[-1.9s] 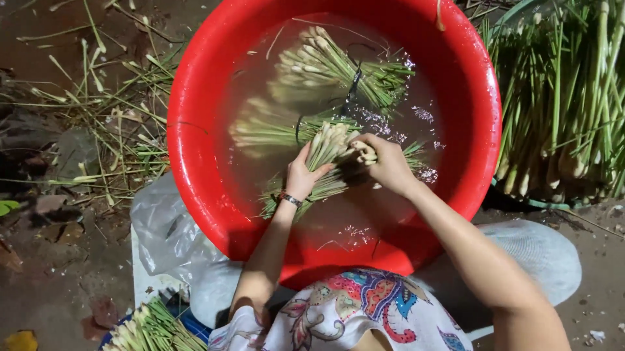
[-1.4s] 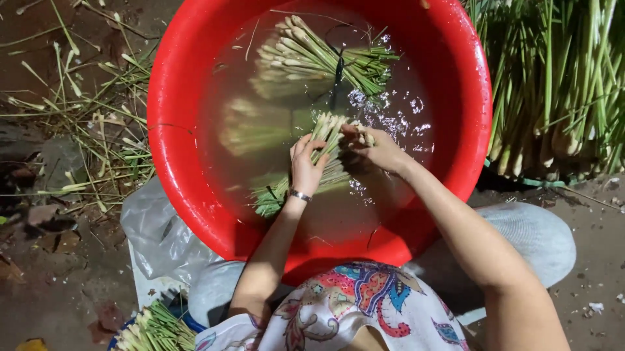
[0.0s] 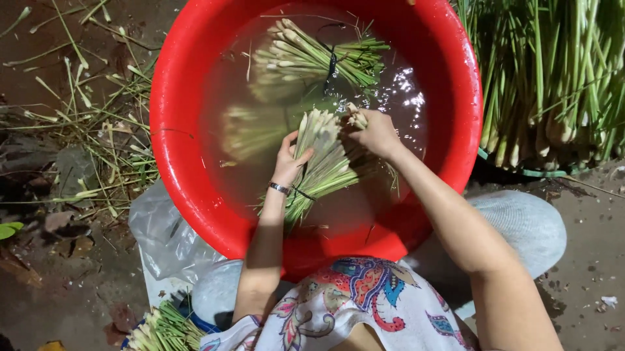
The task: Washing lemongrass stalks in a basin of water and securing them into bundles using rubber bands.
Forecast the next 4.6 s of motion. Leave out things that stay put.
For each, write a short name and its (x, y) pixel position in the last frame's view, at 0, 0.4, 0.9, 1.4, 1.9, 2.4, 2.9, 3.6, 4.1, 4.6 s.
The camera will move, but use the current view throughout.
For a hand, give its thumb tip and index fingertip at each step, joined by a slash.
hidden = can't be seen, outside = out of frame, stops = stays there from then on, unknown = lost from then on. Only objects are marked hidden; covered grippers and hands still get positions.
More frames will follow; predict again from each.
large banded lemongrass bundle: (314, 168) (313, 163) (307, 167) (301, 166) (302, 166) (308, 160) (314, 165) (289, 164) (288, 163) (291, 157)
handful of loose lemongrass stalks: (373, 141) (381, 132) (361, 132) (350, 135) (352, 143) (375, 122) (401, 141) (400, 155) (353, 182) (351, 184)
left hand: (314, 151)/(297, 133) (294, 144)/(285, 134) (322, 155)/(278, 114) (314, 147)/(283, 126) (307, 139)/(285, 128) (302, 138)/(283, 129) (313, 149)/(302, 138) (268, 147)/(261, 138) (288, 139)/(245, 120) (291, 120)/(285, 101)
right hand: (350, 138)/(352, 122) (361, 127)/(366, 120) (338, 121)/(343, 126) (331, 138)/(337, 120) (326, 137)/(323, 123) (365, 86)/(369, 84) (409, 74)/(416, 68) (379, 112)/(396, 114) (327, 129)/(335, 142) (331, 143)/(336, 146)

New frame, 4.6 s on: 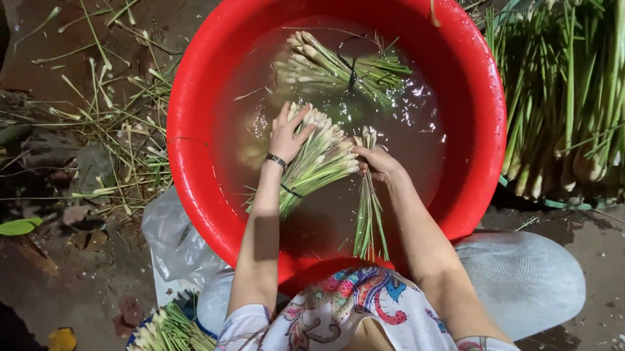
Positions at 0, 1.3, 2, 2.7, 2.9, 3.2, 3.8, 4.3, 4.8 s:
handful of loose lemongrass stalks: (369, 193) (387, 174) (370, 187) (368, 174) (366, 176) (365, 169) (414, 144) (377, 166) (400, 163)
left hand: (314, 124)/(309, 105) (327, 137)/(325, 124) (331, 151)/(322, 137) (318, 141)/(313, 136) (320, 142)/(317, 137) (316, 138)/(321, 138) (321, 151)/(324, 139) (341, 119)/(338, 106) (356, 155)/(354, 129)
right hand: (352, 150)/(356, 153) (381, 119)/(396, 107) (352, 152)/(353, 148) (340, 149)/(343, 141) (335, 150)/(341, 143) (337, 150)/(342, 144) (453, 91)/(441, 95) (375, 123)/(376, 116) (410, 110)/(412, 114)

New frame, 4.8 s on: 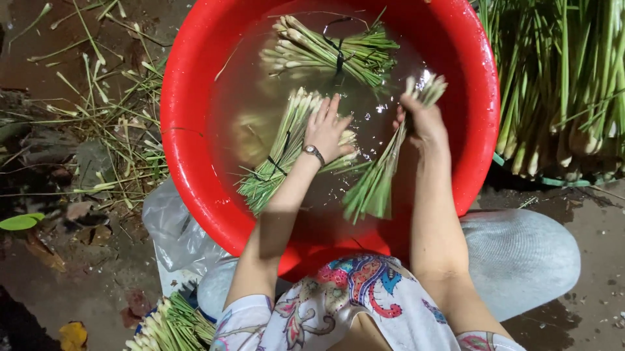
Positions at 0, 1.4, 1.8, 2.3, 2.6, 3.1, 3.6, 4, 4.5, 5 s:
large banded lemongrass bundle: (293, 151) (294, 151) (308, 154) (307, 163) (302, 176) (296, 173) (297, 166) (314, 162) (318, 160) (319, 164)
handful of loose lemongrass stalks: (394, 151) (366, 145) (374, 175) (358, 178) (355, 169) (360, 164) (371, 165) (367, 166) (379, 163) (371, 174)
left hand: (350, 145)/(347, 118) (390, 81)/(392, 65) (315, 127)/(286, 120) (314, 172)/(284, 119) (290, 187)/(272, 148) (284, 174)/(269, 159) (292, 164)/(272, 138) (324, 162)/(313, 130) (320, 146)/(309, 138) (323, 143)/(319, 136)
right hand: (402, 96)/(404, 101) (375, 104)/(373, 98) (372, 126)/(379, 133) (347, 135)/(343, 134) (347, 145)/(342, 148) (356, 131)/(348, 134) (360, 123)/(365, 124) (352, 124)/(359, 122) (368, 118)/(378, 117) (351, 133)/(366, 128)

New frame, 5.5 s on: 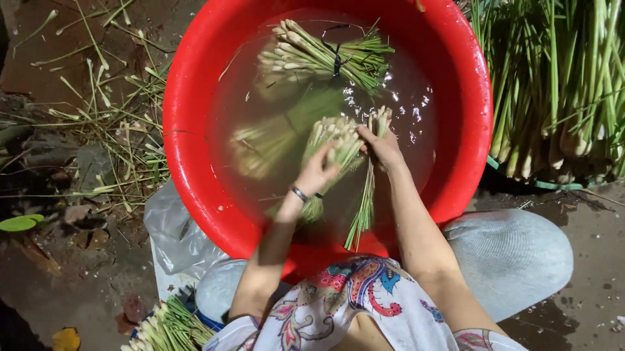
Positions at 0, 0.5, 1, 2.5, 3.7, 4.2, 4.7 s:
large banded lemongrass bundle: (324, 161) (329, 172) (327, 172) (318, 173) (327, 175) (323, 177) (317, 177)
handful of loose lemongrass stalks: (370, 175) (373, 182) (374, 169) (385, 137) (368, 159) (372, 156) (357, 151)
left hand: (342, 168)/(336, 142) (330, 150)/(303, 137) (314, 154)/(305, 146) (301, 151)/(293, 143) (327, 153)/(301, 131) (303, 160)/(291, 144) (294, 150)/(290, 141)
right hand: (359, 125)/(369, 130) (373, 139)/(382, 142) (370, 134)/(373, 128) (391, 91)/(394, 93) (367, 129)/(365, 126) (364, 125)/(367, 120) (334, 136)/(340, 128)

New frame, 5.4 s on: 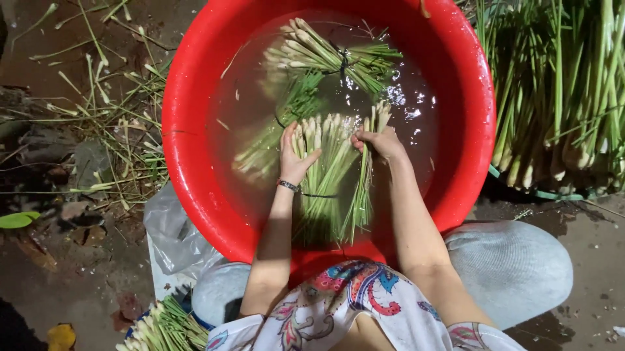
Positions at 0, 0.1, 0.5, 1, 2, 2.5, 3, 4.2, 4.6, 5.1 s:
large banded lemongrass bundle: (320, 175) (320, 176) (321, 181) (326, 179) (426, 226) (426, 226) (426, 226) (330, 162) (330, 161) (322, 159)
handful of loose lemongrass stalks: (367, 168) (366, 168) (348, 151) (369, 156) (298, 108) outside hidden hidden hidden hidden
left hand: (321, 149)/(295, 120) (320, 151)/(296, 120) (324, 153)/(301, 123) (321, 150)/(303, 122) (337, 99)/(359, 89) (481, 65)/(557, 93) (338, 97)/(335, 69) (336, 148)/(292, 129) (313, 151)/(285, 131) (248, 72)/(242, 55)
right hand: (355, 132)/(359, 133) (353, 132)/(357, 132) (324, 135)/(342, 124) (354, 105)/(362, 105) (371, 170)/(399, 87) outside outside (351, 123)/(363, 116) (359, 128)/(361, 122) (355, 118)/(359, 107)

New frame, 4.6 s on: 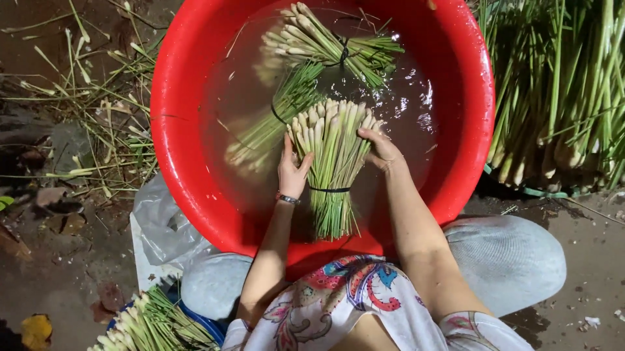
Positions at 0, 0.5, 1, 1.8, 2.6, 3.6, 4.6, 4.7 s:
large banded lemongrass bundle: (332, 166) (326, 164) (341, 162) (341, 168) (310, 162) (313, 159) stops
left hand: (313, 152)/(285, 131) (256, 75)/(250, 58) (329, 115)/(306, 105) (317, 152)/(308, 141) (273, 158)/(283, 148) (280, 145)/(290, 141) (288, 148)/(294, 142) (289, 148)/(294, 142)
right hand: (359, 131)/(361, 124) (357, 122)/(360, 110) (379, 109)/(379, 106) (359, 134)/(369, 134) (335, 126)/(349, 102) (336, 116)/(346, 115) (333, 112)/(345, 105) (335, 103)/(341, 98)

